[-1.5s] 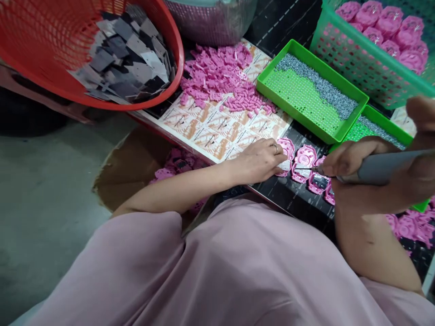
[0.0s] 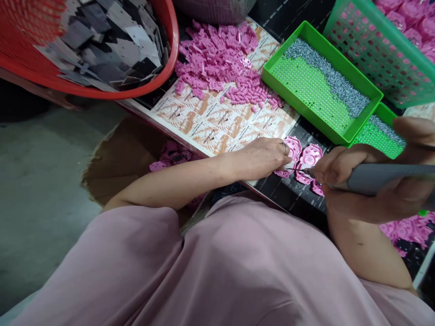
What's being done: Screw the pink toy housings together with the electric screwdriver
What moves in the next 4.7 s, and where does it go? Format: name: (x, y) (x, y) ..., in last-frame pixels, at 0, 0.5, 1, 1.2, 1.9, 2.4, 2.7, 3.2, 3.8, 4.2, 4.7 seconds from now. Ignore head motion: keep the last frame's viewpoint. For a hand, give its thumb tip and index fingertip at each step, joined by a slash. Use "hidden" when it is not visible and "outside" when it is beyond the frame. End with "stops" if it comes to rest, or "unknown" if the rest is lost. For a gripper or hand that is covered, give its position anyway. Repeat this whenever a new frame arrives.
grey electric screwdriver: (377, 179) (364, 176) (348, 171) (327, 155) (360, 162) (368, 165) (367, 168) (362, 154) (358, 145) (365, 167) (378, 207)
pink toy housing with grey plate: (290, 156) (288, 156) (275, 163) (275, 163) (278, 160) (280, 158) (280, 160) (283, 157) (283, 158) (287, 158) (288, 159)
left hand: (281, 164)/(279, 166) (280, 163)/(301, 152) (251, 136)/(250, 136) (249, 149)/(250, 149) (276, 155)/(270, 153) (279, 156)/(275, 157) (273, 156)/(275, 157) (278, 169)/(275, 168) (283, 175)/(277, 177) (284, 170)/(277, 167) (282, 170)/(278, 165)

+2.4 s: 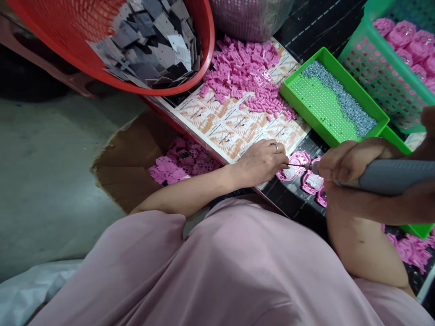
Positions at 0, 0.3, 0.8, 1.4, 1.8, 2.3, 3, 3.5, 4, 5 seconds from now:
grey electric screwdriver: (384, 177) (382, 176) (380, 165) (375, 158) (380, 173) (387, 195) (367, 174) (373, 174) hidden (364, 170)
left hand: (289, 164)/(284, 164) (283, 163)/(284, 165) (287, 176)/(284, 175) (291, 182)/(285, 184) (293, 178)/(286, 174) (292, 177)/(288, 172) (285, 179)/(291, 175) stops
right hand: outside outside (412, 160)/(399, 129) (359, 146)/(355, 127) unknown

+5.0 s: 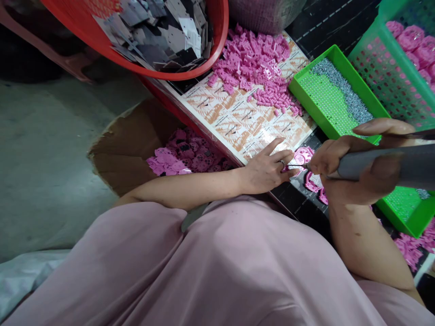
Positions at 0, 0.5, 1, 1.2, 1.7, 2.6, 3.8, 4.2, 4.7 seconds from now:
grey electric screwdriver: (370, 167) (408, 200) outside outside outside outside hidden hidden hidden
pink toy housing with grey plate: (299, 161) (298, 164) (297, 161) (297, 161) (297, 161) (297, 161) (267, 152) stops
pink toy housing with grey plate: (313, 180) (313, 180) (313, 180) (313, 180) (313, 180) (323, 163) (281, 170) stops
pink toy housing with black plate: (324, 196) (324, 196) (324, 196) (324, 196) (324, 196) (351, 184) (298, 185) stops
pink toy housing with dark grey plate: hidden (346, 200) (346, 200) (346, 200) (346, 200) (342, 199) (314, 198) stops
left hand: (291, 174)/(297, 172) (288, 172)/(295, 166) (270, 153)/(266, 151) (272, 146)/(267, 148) (373, 158)/(363, 157) (309, 209)/(334, 206) (260, 183)/(277, 174) (273, 190)/(286, 179) (271, 189)/(285, 180)

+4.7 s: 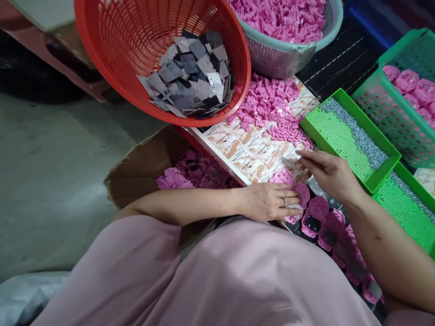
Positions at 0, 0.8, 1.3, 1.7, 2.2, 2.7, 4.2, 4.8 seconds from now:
pink toy housing with grey plate: (281, 180) (278, 180) (280, 180) (282, 179) (282, 181) (283, 181) (283, 189) (283, 189)
pink toy housing with black plate: (315, 217) (315, 217) (315, 217) (315, 217) (315, 217) (315, 217) (319, 214) (325, 214)
left hand: (288, 222)/(301, 212) (289, 222)/(301, 212) (290, 222)/(302, 213) (288, 222)/(300, 211) (287, 219)/(299, 210) (289, 219)/(300, 210) (308, 237)/(322, 224) (300, 151)/(302, 145)
right hand: (301, 160)/(294, 151) (281, 166)/(290, 165) (272, 139)/(269, 133) (287, 145)/(283, 142) (298, 178)/(299, 179) (297, 174)/(304, 171) (316, 184)/(318, 178) (312, 151)/(304, 151)

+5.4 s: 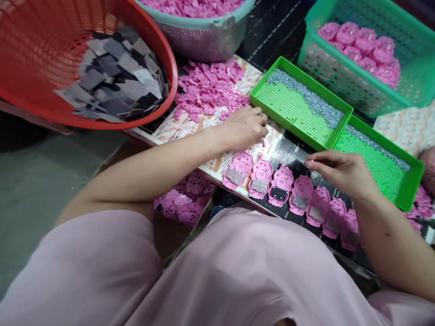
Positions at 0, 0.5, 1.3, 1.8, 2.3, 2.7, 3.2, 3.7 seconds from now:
pink toy housing with dark grey plate: (300, 195) (304, 194) (301, 193) (296, 187) (294, 183) (294, 182) (292, 194) (292, 194)
left hand: (266, 137)/(261, 135) (303, 213)/(310, 197) (297, 214)/(306, 198) (294, 215)/(305, 199) (313, 221)/(320, 208) (307, 218)/(317, 209) (279, 160)/(282, 164) (256, 132)/(255, 131)
right hand: (308, 164)/(306, 161) (304, 174)/(302, 174) (272, 146)/(275, 144) (322, 167)/(314, 158) (327, 188)/(323, 187) (314, 182)/(313, 181) (305, 161)/(303, 159) (286, 145)/(278, 140)

